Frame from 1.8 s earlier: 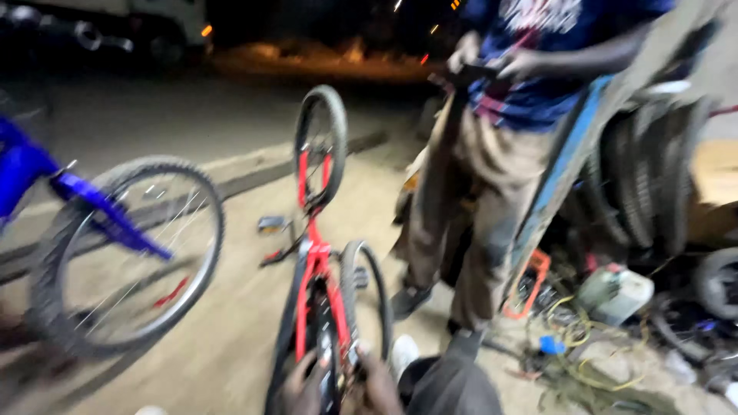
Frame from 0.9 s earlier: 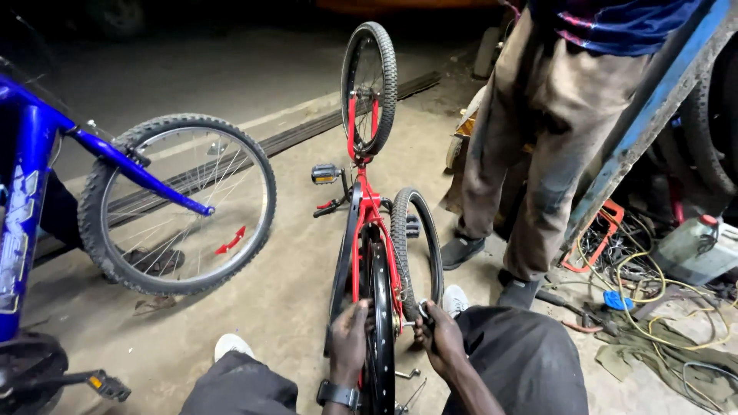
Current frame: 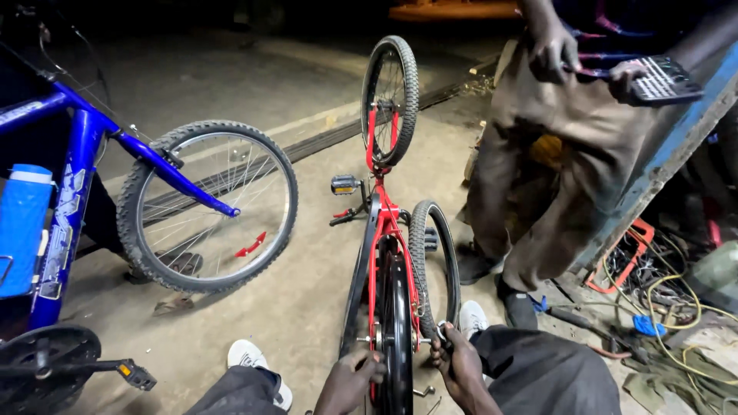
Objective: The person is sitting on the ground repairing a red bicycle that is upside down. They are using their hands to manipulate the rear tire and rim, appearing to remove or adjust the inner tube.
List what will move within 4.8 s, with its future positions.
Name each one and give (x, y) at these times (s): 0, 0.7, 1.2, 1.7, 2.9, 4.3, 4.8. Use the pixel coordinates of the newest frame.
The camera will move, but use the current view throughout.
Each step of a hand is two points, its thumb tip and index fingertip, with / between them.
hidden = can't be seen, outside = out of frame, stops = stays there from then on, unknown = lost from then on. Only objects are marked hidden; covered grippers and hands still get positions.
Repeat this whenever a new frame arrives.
small round silver spoke wrench: (443, 332) (440, 332) (439, 333) (433, 333) stops
left hand: (374, 355)/(384, 360) (380, 354)/(387, 355) (383, 353)/(388, 355) (383, 352)/(390, 351) (381, 348)/(388, 347) (382, 345)/(389, 344) (387, 365)/(392, 359)
right hand: (447, 326)/(443, 332) (445, 326)/(442, 333) (443, 326)/(439, 333) (436, 329)/(431, 332) stops

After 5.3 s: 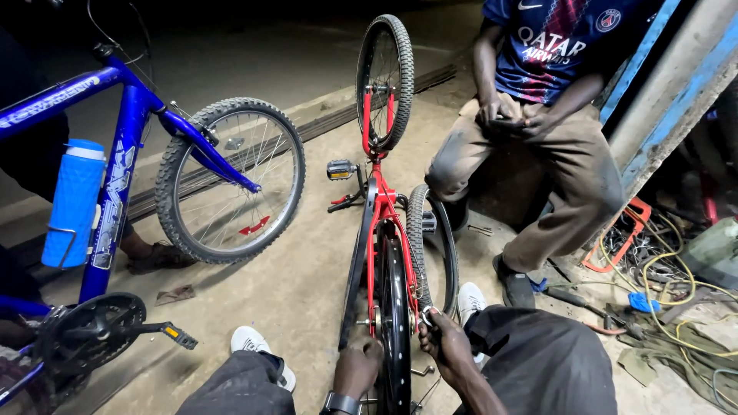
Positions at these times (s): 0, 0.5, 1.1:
left hand: (377, 345)/(380, 348) (380, 333)/(384, 329) (393, 358)/(387, 375)

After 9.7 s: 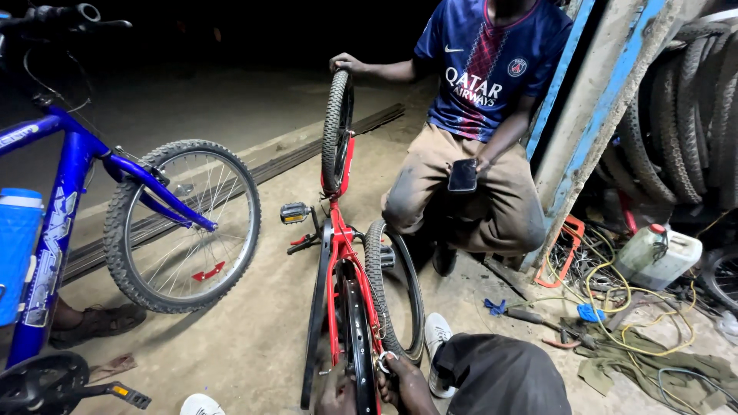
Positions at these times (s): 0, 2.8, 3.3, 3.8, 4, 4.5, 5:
black bicycle wheel rim without tire: (359, 352) hidden (359, 354) (360, 366) stops

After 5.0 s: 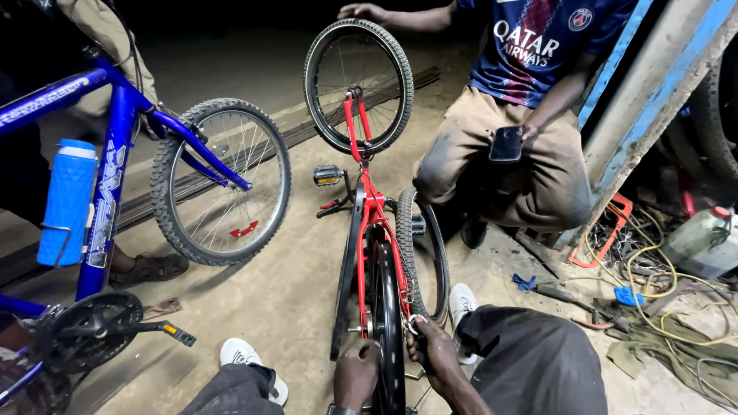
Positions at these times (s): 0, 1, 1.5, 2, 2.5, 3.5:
black bicycle wheel rim without tire: (389, 330) (390, 330) (389, 331) (389, 331) (389, 328) (390, 315)
left hand: (376, 346)/(379, 347) (382, 347)/(384, 351) (366, 359)/(371, 357) (380, 339)/(383, 339) (384, 359)/(390, 366) (383, 336)/(385, 322)

